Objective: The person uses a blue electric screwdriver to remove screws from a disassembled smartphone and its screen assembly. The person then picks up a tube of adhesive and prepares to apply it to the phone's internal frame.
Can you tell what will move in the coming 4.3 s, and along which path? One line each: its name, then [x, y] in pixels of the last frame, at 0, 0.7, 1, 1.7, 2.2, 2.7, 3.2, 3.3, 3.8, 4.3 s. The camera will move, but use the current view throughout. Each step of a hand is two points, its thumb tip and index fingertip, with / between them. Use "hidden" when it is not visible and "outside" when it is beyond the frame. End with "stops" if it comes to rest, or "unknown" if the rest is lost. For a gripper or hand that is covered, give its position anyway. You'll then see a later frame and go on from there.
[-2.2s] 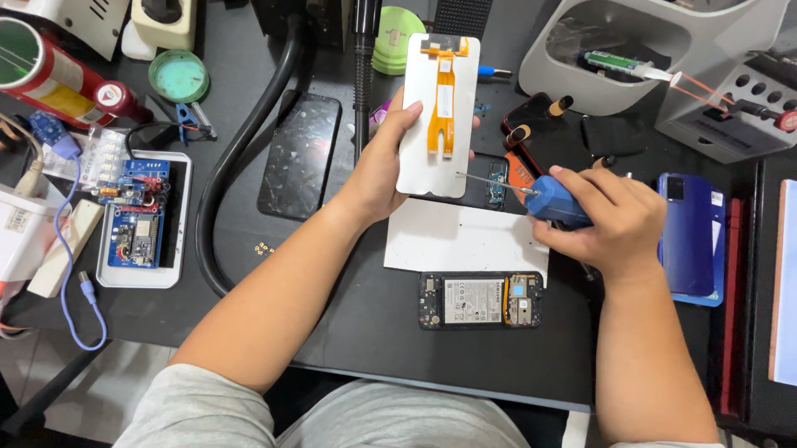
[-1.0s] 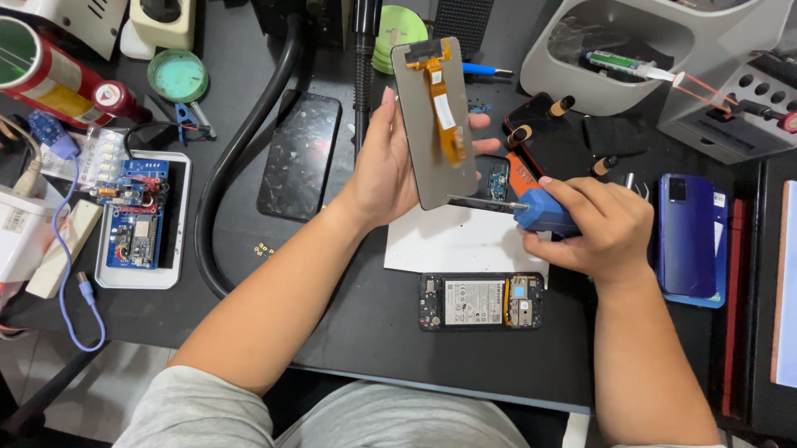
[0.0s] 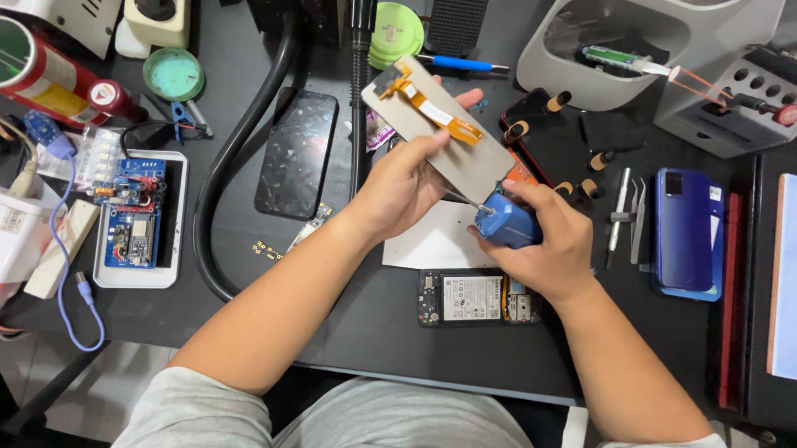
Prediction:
phone screen panel with orange flex cable: [437, 129] [395, 115] [397, 114] [389, 117] [385, 109] [389, 112] [390, 113] [390, 113] [395, 113] [400, 114]
blue electric screwdriver: [508, 221] [557, 212] [558, 210] [544, 205] [519, 205] [511, 207] [508, 208] [507, 208] [501, 211] [497, 214]
left hand: [436, 130]/[462, 88] [414, 129]/[388, 62] [418, 130]/[387, 60] [415, 116]/[376, 68] [409, 112]/[366, 82] [413, 112]/[375, 83] [410, 109]/[377, 83] [412, 110]/[376, 84] [411, 106]/[383, 85] [367, 101]/[381, 82]
right hand: [476, 227]/[511, 183] [530, 218]/[559, 184] [535, 216]/[562, 184] [510, 209]/[549, 178] [488, 209]/[523, 182] [483, 211]/[517, 182] [480, 213]/[514, 183] [479, 214]/[513, 184] [473, 217]/[506, 188] [469, 221]/[502, 191]

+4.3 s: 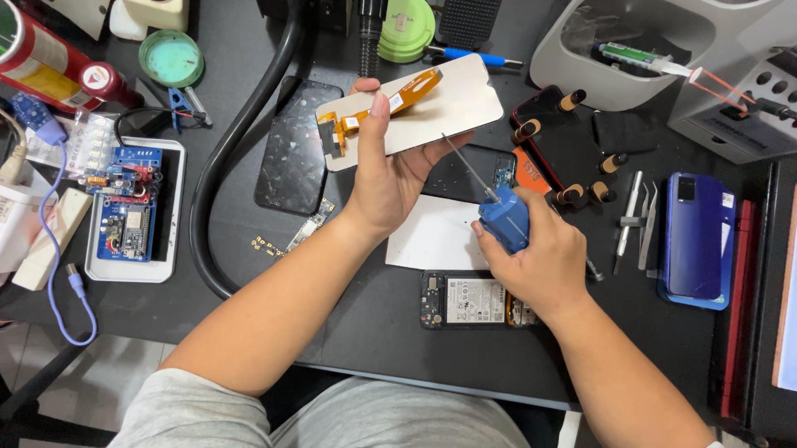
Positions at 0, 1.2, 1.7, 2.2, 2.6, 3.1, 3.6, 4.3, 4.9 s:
phone screen panel with orange flex cable: [408, 112] [419, 119] [436, 100] [441, 94] [450, 101] [458, 96] [459, 95] [455, 97] [455, 101]
blue electric screwdriver: [506, 219] [501, 225] [536, 208] [541, 207] [537, 208] [524, 216] [520, 220] [514, 227] [503, 231]
left hand: [374, 98]/[389, 77] [394, 116]/[398, 79] [321, 97]/[418, 50] [357, 118]/[416, 55] [376, 88]/[428, 64] [347, 85]/[429, 55] [351, 86]/[428, 55] [345, 88]/[425, 59] [345, 90]/[427, 62]
right hand: [476, 226]/[511, 195] [471, 231]/[507, 198] [504, 210]/[543, 184] [509, 209]/[547, 182] [505, 211]/[542, 184] [495, 220]/[528, 190] [490, 225]/[523, 198] [484, 233]/[517, 202] [474, 237]/[504, 204]

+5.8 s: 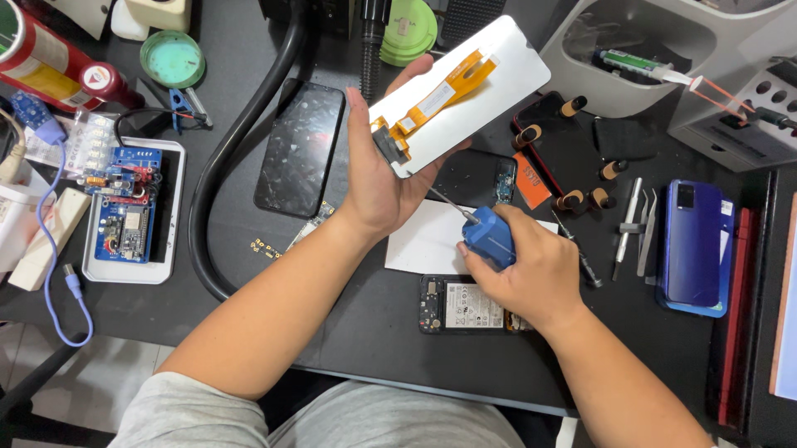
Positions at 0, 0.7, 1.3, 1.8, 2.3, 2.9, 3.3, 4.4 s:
blue electric screwdriver: [491, 238] [505, 229] [504, 226] [507, 225] [550, 205] stops
right hand: [462, 247]/[495, 209] [474, 236]/[508, 200] [474, 234]/[507, 201] [477, 233]/[510, 203] [518, 206]/[555, 183] [509, 211]/[544, 187] [516, 207]/[553, 185] [515, 208]/[550, 186]

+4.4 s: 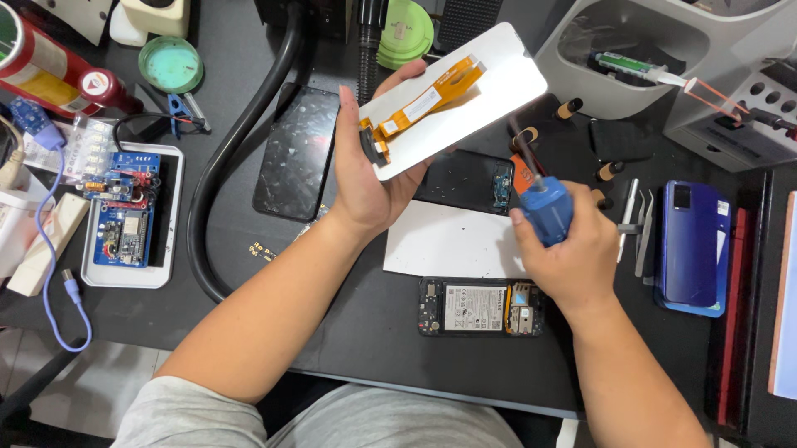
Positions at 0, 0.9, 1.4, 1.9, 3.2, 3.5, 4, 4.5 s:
phone screen panel with orange flex cable: [450, 101] [446, 101] [452, 108] [471, 157] [480, 172] [476, 162] [476, 162] [482, 159]
blue electric screwdriver: [547, 209] [510, 230] [508, 232] [503, 236] [507, 230] [504, 231] [504, 230] [515, 227]
left hand: [339, 87]/[424, 63] [354, 95]/[432, 72] [372, 109]/[446, 95] [377, 114]/[471, 145] [374, 105]/[485, 146] [365, 99]/[478, 133] [364, 98]/[476, 137] [371, 99]/[479, 132]
right hand: [515, 211]/[550, 188] [481, 236]/[515, 205] [478, 240]/[513, 208] [474, 244]/[508, 210] [478, 238]/[511, 206] [476, 239]/[510, 207] [478, 239]/[508, 205] [484, 233]/[526, 202]

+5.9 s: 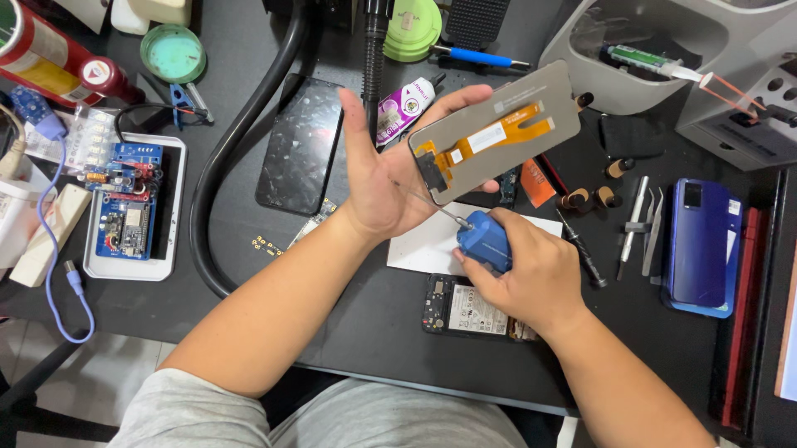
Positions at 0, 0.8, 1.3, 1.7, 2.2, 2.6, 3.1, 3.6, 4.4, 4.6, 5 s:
phone screen panel with orange flex cable: [494, 132] [491, 123] [506, 135] [492, 128] [483, 132] [485, 147] [458, 239] stops
blue electric screwdriver: [486, 241] [477, 247] [515, 237] [536, 220] [544, 209] [582, 195] [592, 199] [555, 199] [568, 215] [512, 218] [476, 185]
left hand: [332, 93]/[483, 95] [322, 87]/[470, 83] [326, 86]/[485, 97] [334, 88]/[478, 94] [341, 88]/[473, 89] [462, 152]/[475, 103] [470, 220]/[478, 203] [495, 180]/[506, 150] [501, 243]/[526, 154] [518, 248]/[541, 180] [482, 212]/[482, 159]
right hand: [455, 255]/[487, 216] [451, 261]/[479, 222] [479, 242]/[520, 208] [499, 221]/[544, 193] [509, 209]/[555, 180] [542, 188]/[595, 172] [553, 191]/[609, 171] [522, 205]/[577, 165] [518, 217]/[603, 196] [477, 230]/[555, 197] [585, 207]/[645, 170]

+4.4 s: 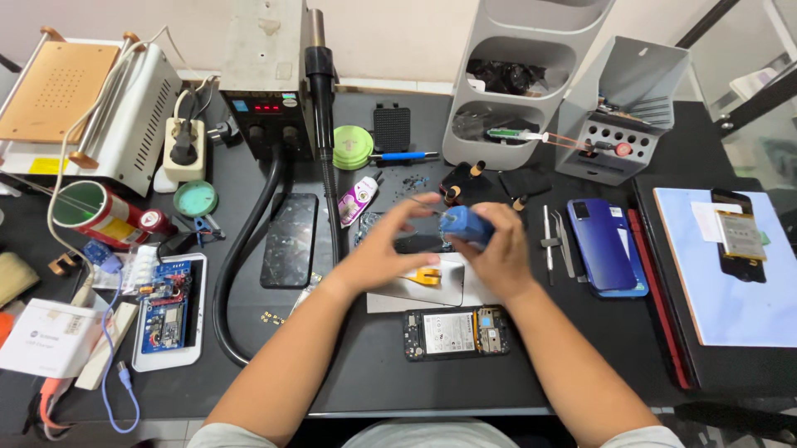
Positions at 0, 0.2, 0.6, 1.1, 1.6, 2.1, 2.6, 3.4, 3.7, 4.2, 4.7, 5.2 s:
blue electric screwdriver: [466, 227] [434, 237] [413, 226] [398, 221] [398, 224] [403, 222] [408, 222] [405, 221] [402, 214] [407, 217] stops
left hand: [432, 254]/[431, 198] [443, 254]/[446, 211] [422, 242]/[412, 209] [407, 238]/[402, 206] [404, 241]/[398, 211] [412, 240]/[405, 206] [416, 240]/[414, 204] [403, 235]/[411, 205] [390, 234]/[407, 195] [389, 224]/[408, 201] stops
right hand: [443, 238]/[475, 209] [418, 251]/[447, 215] [480, 222]/[499, 191] [472, 226]/[473, 223] [470, 226]/[474, 224] [479, 218]/[480, 214] [482, 215]/[481, 209] [480, 217]/[480, 210] [478, 219]/[476, 213] [476, 228]/[480, 228] [477, 228]/[484, 229] [485, 221]/[489, 223]

